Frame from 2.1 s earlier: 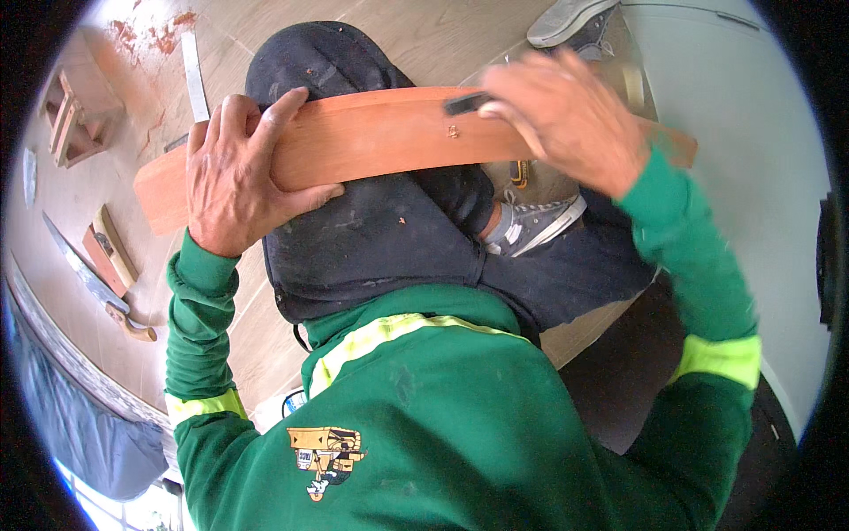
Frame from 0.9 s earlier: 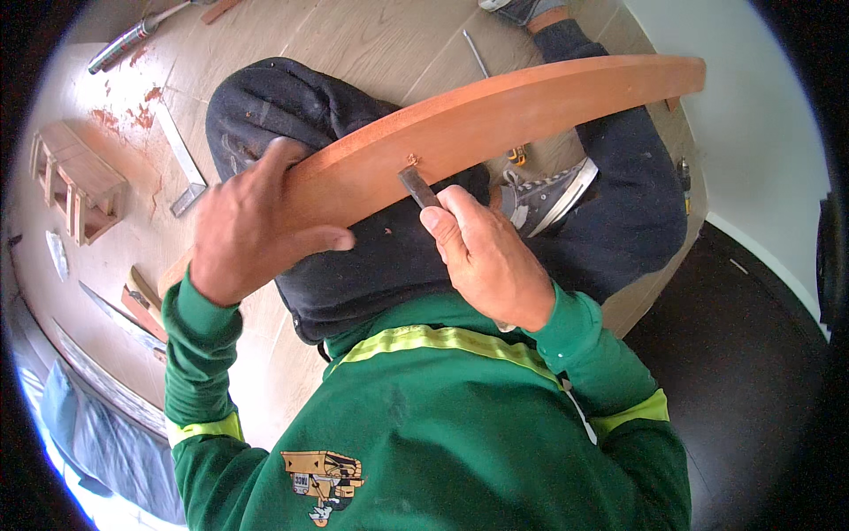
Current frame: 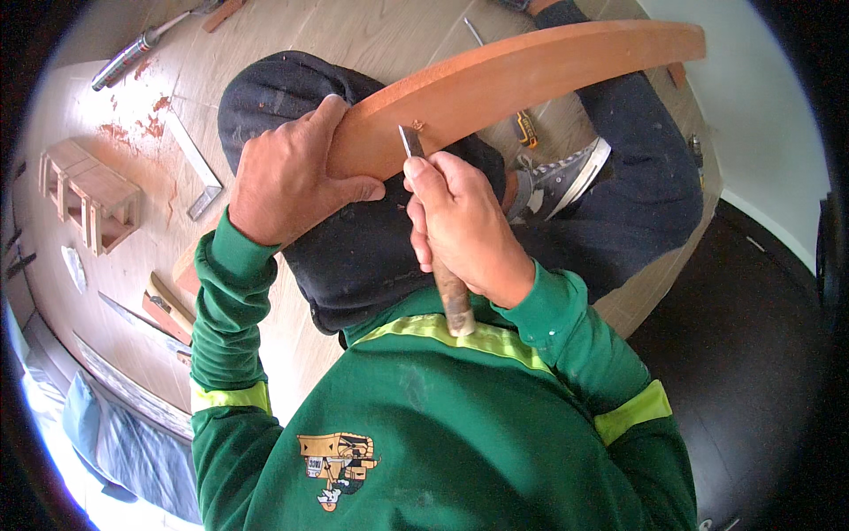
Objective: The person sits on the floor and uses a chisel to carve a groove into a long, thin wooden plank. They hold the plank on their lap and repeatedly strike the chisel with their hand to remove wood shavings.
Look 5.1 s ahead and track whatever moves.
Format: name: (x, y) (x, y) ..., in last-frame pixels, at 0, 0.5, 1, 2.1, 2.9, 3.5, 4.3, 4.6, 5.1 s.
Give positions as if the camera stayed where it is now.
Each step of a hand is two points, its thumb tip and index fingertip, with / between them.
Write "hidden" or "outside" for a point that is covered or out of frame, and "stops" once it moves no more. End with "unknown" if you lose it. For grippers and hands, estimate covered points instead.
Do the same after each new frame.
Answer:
long reddish wooden plank: (427, 110) (418, 120) (427, 117) (422, 113) (430, 116) (432, 122) (417, 126) (417, 125) (427, 115)
wooden-handled chisel: (443, 259) (459, 234) (463, 241) (450, 240) (553, 211) (454, 174) (447, 153) (446, 168) (425, 171)
left hand: (369, 187)/(340, 121) (379, 189)/(345, 126) (371, 196)/(342, 131) (375, 191)/(340, 130) (391, 103)/(368, 88) (404, 187)/(368, 112) (404, 186)/(374, 111) (401, 187)/(368, 113) (395, 184)/(361, 105)
right hand: (406, 156)/(408, 188) (460, 153)/(423, 185) (441, 164)/(428, 199) (469, 124)/(432, 155) (558, 155)/(529, 156) (454, 183)/(474, 178) (459, 157)/(485, 144) (440, 169)/(468, 174) (414, 180)/(438, 171)

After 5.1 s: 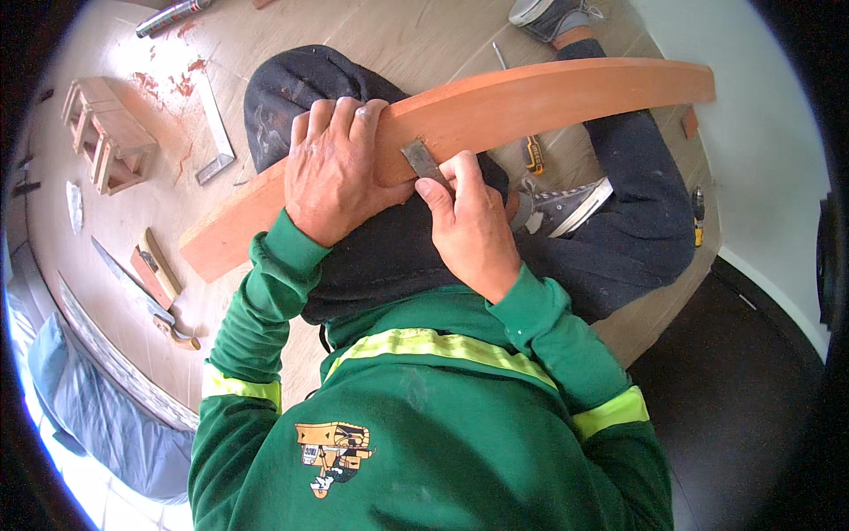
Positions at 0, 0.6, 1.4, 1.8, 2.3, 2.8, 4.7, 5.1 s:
long reddish wooden plank: (444, 122) (466, 122) (429, 131) (416, 136) (429, 133) (520, 109) hidden (469, 51)
wooden-handled chisel: (432, 175) (519, 207) (466, 149) (459, 137) (499, 169) (577, 172) (638, 238) (641, 248)
left hand: (402, 184)/(385, 101) (427, 137)/(388, 109) (399, 195)/(393, 104) (393, 185)/(394, 100) (414, 185)/(392, 103) (416, 163)/(411, 135) unknown
right hand: (421, 181)/(445, 179) (517, 162)/(516, 168) (482, 156)/(490, 149) (479, 141)/(475, 127) (500, 175)/(508, 160) (581, 141)/(570, 145) (678, 220)/(658, 212) (678, 230)/(657, 221)

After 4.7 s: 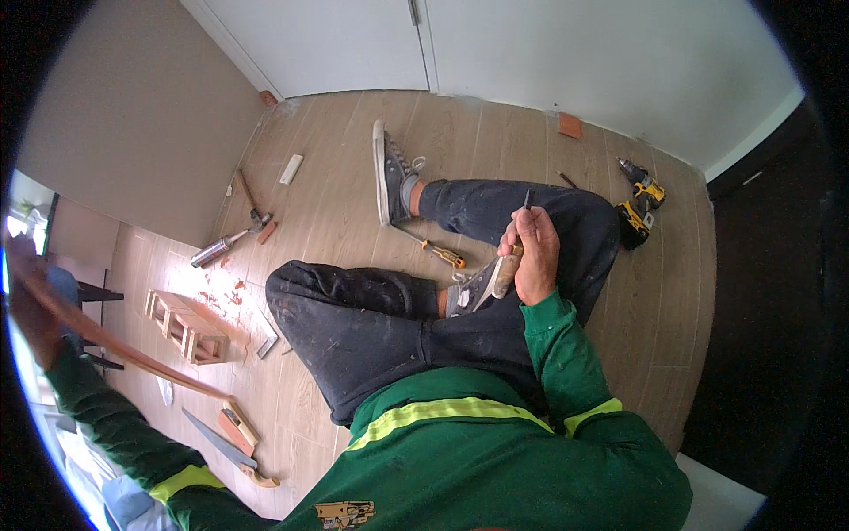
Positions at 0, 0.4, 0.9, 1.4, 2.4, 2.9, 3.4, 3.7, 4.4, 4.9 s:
long reddish wooden plank: (93, 332) (337, 230) (354, 279) (324, 305) (334, 286) (344, 277) (346, 276) (337, 276) (301, 317) (300, 312)
wooden-handled chisel: (513, 250) (522, 254) (524, 248) (542, 263) (473, 249) (469, 255) (447, 241) (501, 232) (430, 203) (417, 214)
left hand: (42, 251)/(43, 228) (289, 254)/(287, 237) (332, 278)/(334, 266) (318, 298)/(324, 283) (281, 328)/(281, 306) (309, 309)/(295, 265) (385, 268)/(364, 231) (392, 251)/(367, 230) (410, 241)/(376, 218) (410, 241)/(371, 219)
right hand: (525, 210)/(517, 220) (536, 216)/(523, 227) (526, 214)/(515, 218) (530, 199)/(529, 199) (444, 222)/(436, 233) (440, 219)/(436, 234) (434, 190)/(428, 212) (504, 195)/(488, 198) (430, 208)/(448, 208) (417, 216)/(432, 217)

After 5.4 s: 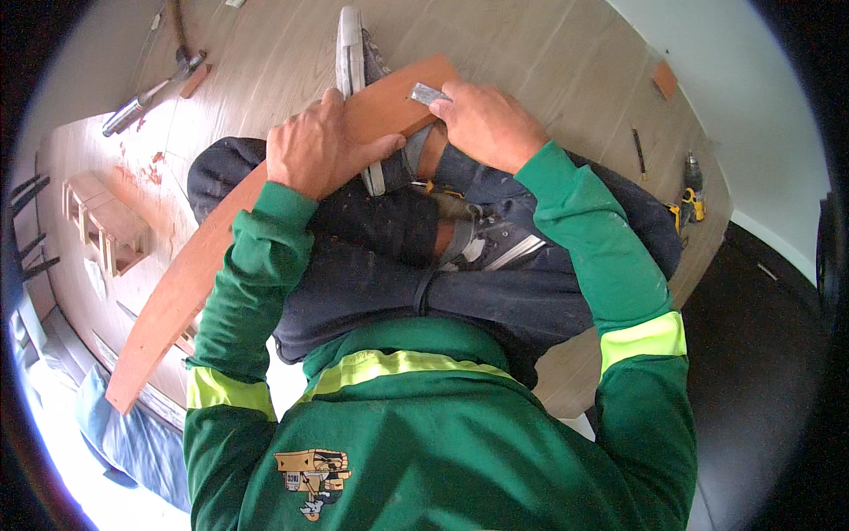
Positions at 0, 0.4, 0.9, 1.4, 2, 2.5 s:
long reddish wooden plank: (232, 223) (226, 227) (222, 218) (214, 226) stops
left hand: (398, 144)/(331, 115) (403, 142)/(341, 113) (401, 151)/(345, 112) stops
right hand: (435, 105)/(453, 110) (441, 103)/(461, 108) (444, 99)/(459, 96) (442, 90)/(446, 79) (445, 96)/(466, 97) (447, 96)/(468, 99)

